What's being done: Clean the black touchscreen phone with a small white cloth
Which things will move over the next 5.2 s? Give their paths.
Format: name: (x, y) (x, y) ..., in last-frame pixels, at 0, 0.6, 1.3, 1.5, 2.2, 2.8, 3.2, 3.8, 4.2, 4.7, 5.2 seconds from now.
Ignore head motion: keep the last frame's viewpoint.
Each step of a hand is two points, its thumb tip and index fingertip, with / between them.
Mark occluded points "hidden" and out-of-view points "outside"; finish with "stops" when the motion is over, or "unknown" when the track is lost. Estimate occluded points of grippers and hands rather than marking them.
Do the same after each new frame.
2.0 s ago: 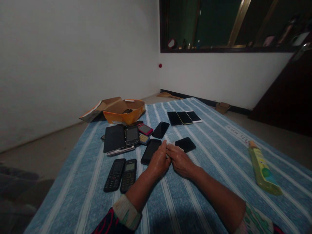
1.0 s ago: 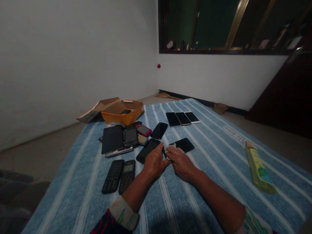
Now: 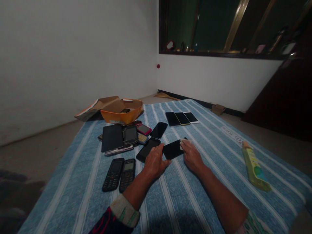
small white cloth: (182, 144) (168, 148) (167, 157) (168, 157) (172, 159) (177, 151) (171, 149) (168, 155) (168, 156) (174, 157) (172, 158)
black touchscreen phone: (176, 148) (182, 145) stops
left hand: (168, 160)/(164, 144) (164, 151)/(164, 142) (164, 150)/(165, 150) (165, 149)/(164, 150) (167, 152)/(171, 153) (172, 153)/(171, 147) (172, 152)/(172, 147) (167, 150)/(161, 154) (167, 149)/(161, 152) (176, 155)/(174, 150) (169, 149)/(167, 151)
right hand: (184, 151)/(176, 145) (174, 154)/(163, 145) (173, 156)/(161, 149) (174, 156)/(163, 148) (172, 152)/(169, 147) (179, 147)/(176, 141) (174, 152)/(169, 145) (170, 156)/(166, 149) (169, 158)/(166, 157) (175, 155)/(175, 159) (173, 163)/(170, 153)

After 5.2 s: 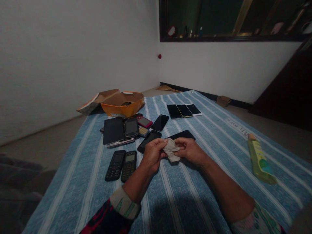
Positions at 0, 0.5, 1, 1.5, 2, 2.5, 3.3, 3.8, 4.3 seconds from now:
small white cloth: (172, 150) (171, 147) (168, 148) (170, 153) (170, 155) (173, 149) (173, 141) stops
left hand: (169, 141)/(167, 144) (169, 140)/(168, 142) (168, 139)/(167, 142) (173, 146)/(170, 149) (175, 150)/(172, 153) (168, 138)/(166, 142) (176, 149)/(175, 143) (178, 148)/(175, 139) unknown
right hand: (173, 155)/(170, 146) (178, 149)/(174, 149) (174, 154)/(172, 150) (174, 154)/(174, 153) (173, 155)/(173, 152) (177, 149)/(180, 148) (179, 142)/(177, 142) (177, 143)/(179, 143) (175, 147)/(173, 138)

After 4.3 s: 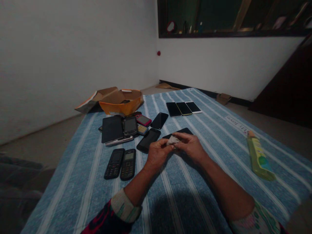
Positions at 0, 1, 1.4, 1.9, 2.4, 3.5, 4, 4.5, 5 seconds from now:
small white cloth: (173, 140) (185, 134) (175, 142) (168, 143) (169, 138) (184, 130) (181, 129) (187, 135) (189, 135)
black touchscreen phone: (179, 134) (177, 139) (179, 137) (180, 136) (179, 137) (175, 138) (174, 139) (176, 137) (176, 137)
right hand: (174, 145)/(172, 136) (186, 136)/(181, 135) (178, 146)/(170, 144) (172, 145)/(165, 146) (174, 140)/(168, 141) (188, 134)/(182, 133) (184, 133)/(178, 134) (191, 138)/(185, 138) (192, 138)/(186, 137)

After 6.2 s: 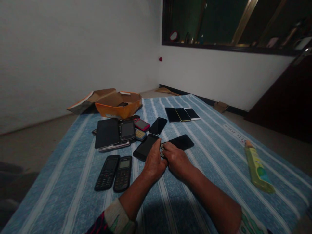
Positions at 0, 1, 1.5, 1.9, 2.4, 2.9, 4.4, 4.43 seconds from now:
small white cloth: (162, 150) (161, 147) (161, 146) (165, 152) (162, 148) (162, 143) (167, 141) (165, 141)
right hand: (165, 154)/(160, 157) (163, 151)/(160, 155) (164, 151)/(160, 154) (170, 158)/(165, 162) (164, 152)/(161, 155) (164, 146)/(160, 148) (171, 144)/(167, 145) (170, 145)/(166, 146)

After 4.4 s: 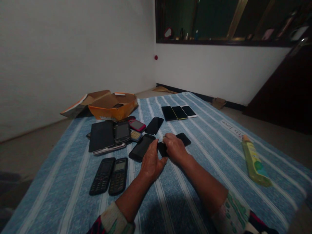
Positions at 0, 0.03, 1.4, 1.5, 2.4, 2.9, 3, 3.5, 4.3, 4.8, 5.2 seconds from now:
small white cloth: (163, 140) (161, 141) (185, 136) (186, 136) (186, 138) (192, 147) (192, 147) (185, 149) (179, 149) (167, 155) (160, 158)
left hand: (164, 156)/(159, 140) (164, 157)/(160, 140) (165, 157)/(162, 140) (165, 158)/(162, 141) (165, 158)/(164, 141) (165, 158)/(165, 142) (165, 158)/(165, 142) (165, 157)/(165, 142) (166, 158)/(164, 142) (164, 161)/(163, 142) (162, 163)/(164, 141)
right hand: (168, 144)/(164, 145) (166, 144)/(162, 146) (189, 138)/(183, 138) (191, 139)/(184, 138) (193, 141)/(186, 140) (200, 151)/(193, 151) (200, 151)/(193, 152) (188, 150)/(187, 153) (183, 149)/(181, 152) (172, 158)/(169, 158) (166, 161)/(163, 163)

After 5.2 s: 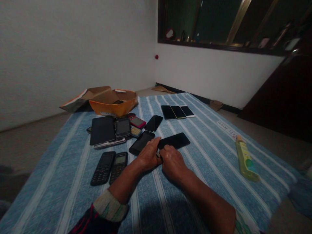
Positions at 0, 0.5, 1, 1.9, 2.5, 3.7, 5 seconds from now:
small white cloth: (159, 153) (159, 154) (161, 155) (177, 146) hidden hidden (178, 135)
right hand: (165, 157)/(161, 158) (164, 156)/(160, 158) (164, 156)/(162, 157) (179, 146)/(178, 149) (173, 140)/(171, 141) (161, 146)/(159, 145) (181, 135)/(179, 137)

